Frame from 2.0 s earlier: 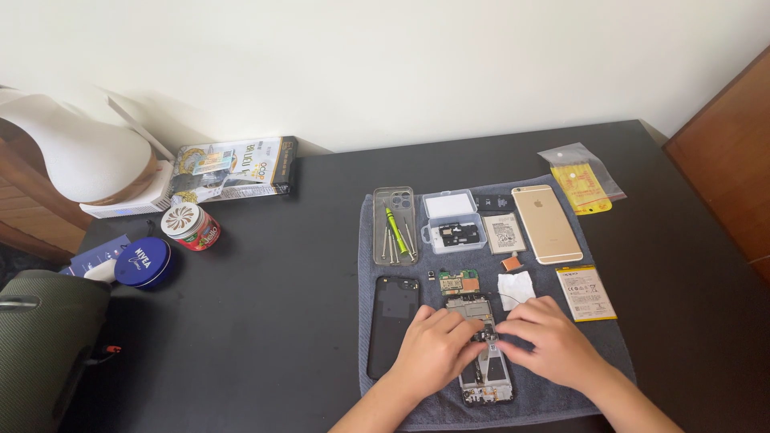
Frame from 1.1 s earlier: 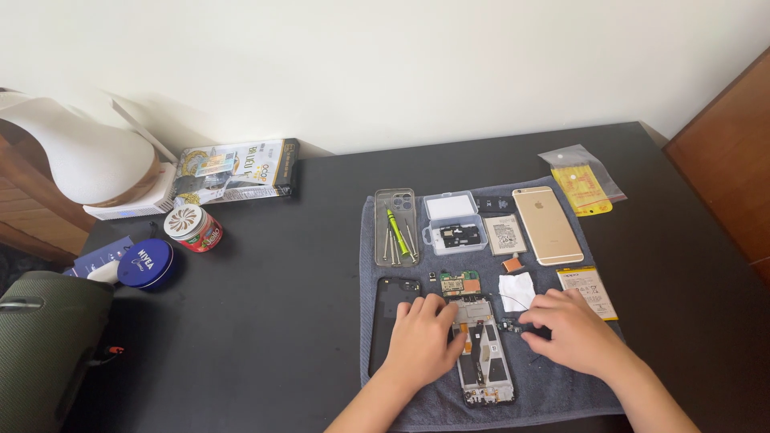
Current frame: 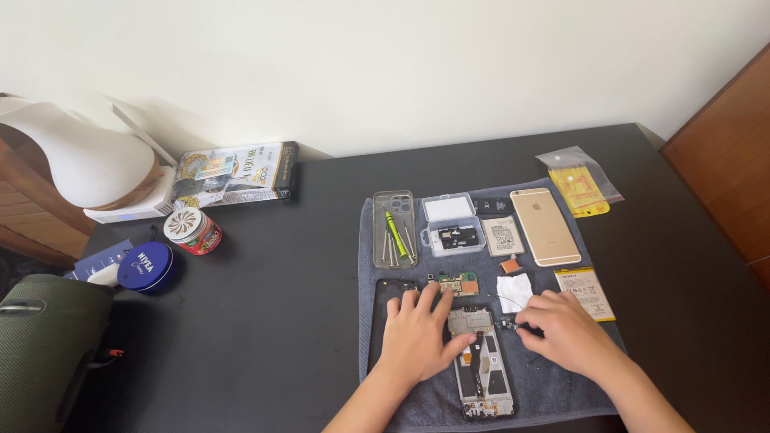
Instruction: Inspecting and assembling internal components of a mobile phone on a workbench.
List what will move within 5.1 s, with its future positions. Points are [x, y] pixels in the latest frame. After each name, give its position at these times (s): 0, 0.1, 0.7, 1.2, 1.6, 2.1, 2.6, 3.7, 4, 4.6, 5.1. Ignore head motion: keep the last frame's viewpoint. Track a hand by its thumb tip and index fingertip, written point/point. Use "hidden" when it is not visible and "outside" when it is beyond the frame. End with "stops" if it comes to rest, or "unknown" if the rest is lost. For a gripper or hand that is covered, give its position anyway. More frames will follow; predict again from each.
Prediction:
small black circuit board: [510, 325] [515, 316] [511, 335] [530, 385] stops
left hand: [476, 336]/[448, 289] [475, 338]/[448, 292] [482, 339]/[453, 285] [488, 344]/[454, 282] [488, 346]/[449, 287] [472, 330]/[425, 283] [473, 333]/[427, 281] [475, 336]/[439, 284] [475, 336]/[434, 284] [476, 338]/[442, 289] [474, 334]/[432, 281]
right hand: [518, 333]/[520, 331] [525, 327]/[529, 328] [520, 341]/[531, 343] [541, 393]/[549, 393] [486, 294]/[480, 288] [469, 293]/[461, 278] [450, 271]/[441, 273] [478, 270]/[463, 272] [473, 271]/[459, 272] [468, 266]/[455, 267] [460, 267]/[456, 273]

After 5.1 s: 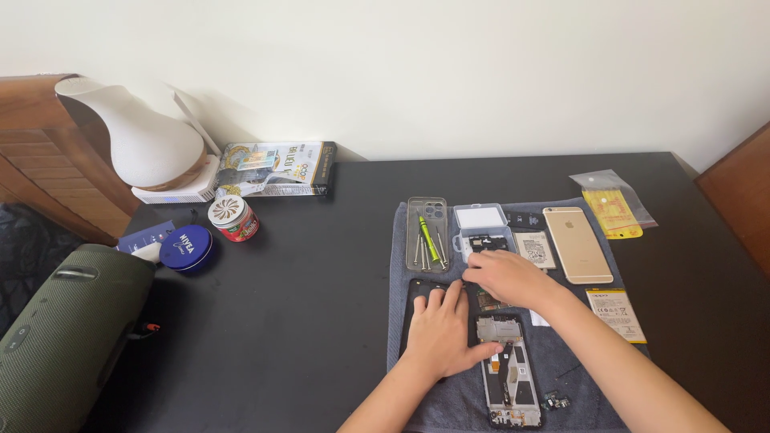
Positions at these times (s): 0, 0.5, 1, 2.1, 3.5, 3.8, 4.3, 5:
left hand: [502, 346]/[461, 290] [503, 349]/[459, 291] [497, 346]/[470, 314] [464, 352]/[455, 349] [437, 321]/[437, 318] [439, 327]/[440, 320] [447, 329]/[448, 327] [448, 330]/[452, 335]
right hand: [487, 279]/[483, 285] [505, 306]/[498, 290] [500, 309]/[499, 291] [521, 361]/[521, 356] [531, 347]/[534, 352] stops

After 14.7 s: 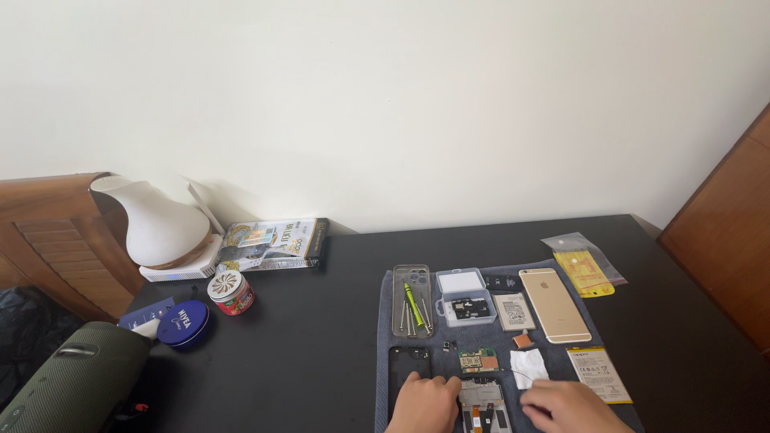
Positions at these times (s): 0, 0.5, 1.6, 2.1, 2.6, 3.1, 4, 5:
white cleaning wipe: [528, 367] [528, 369] [545, 371] [556, 390] [502, 417] [502, 413] [510, 425] [505, 425]
right hand: [525, 412]/[525, 414] [541, 368]/[547, 359] [554, 372]/[572, 387] [547, 387]/[543, 385] [511, 421]/[507, 429] [511, 419]/[503, 424] [520, 430]/[507, 431] [515, 427]/outside

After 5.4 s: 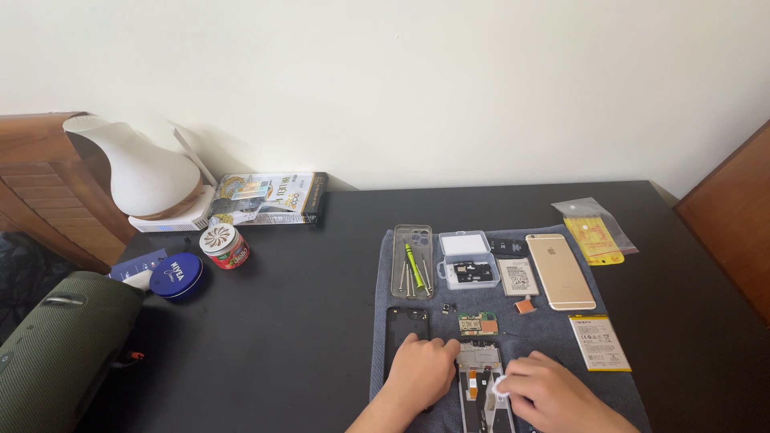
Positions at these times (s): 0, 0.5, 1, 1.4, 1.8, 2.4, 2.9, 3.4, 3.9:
white cleaning wipe: [499, 386] [498, 393] [498, 389] [498, 387] [498, 388] [498, 388] [498, 389] [498, 389] [501, 413]
right hand: [510, 388]/[503, 398] [511, 397]/[506, 406] [508, 395]/[499, 400] [506, 391]/[498, 396] [505, 395]/[499, 397] [506, 395]/[496, 398] [507, 396]/[499, 400] [507, 395]/[499, 397] [508, 419]/[509, 430]

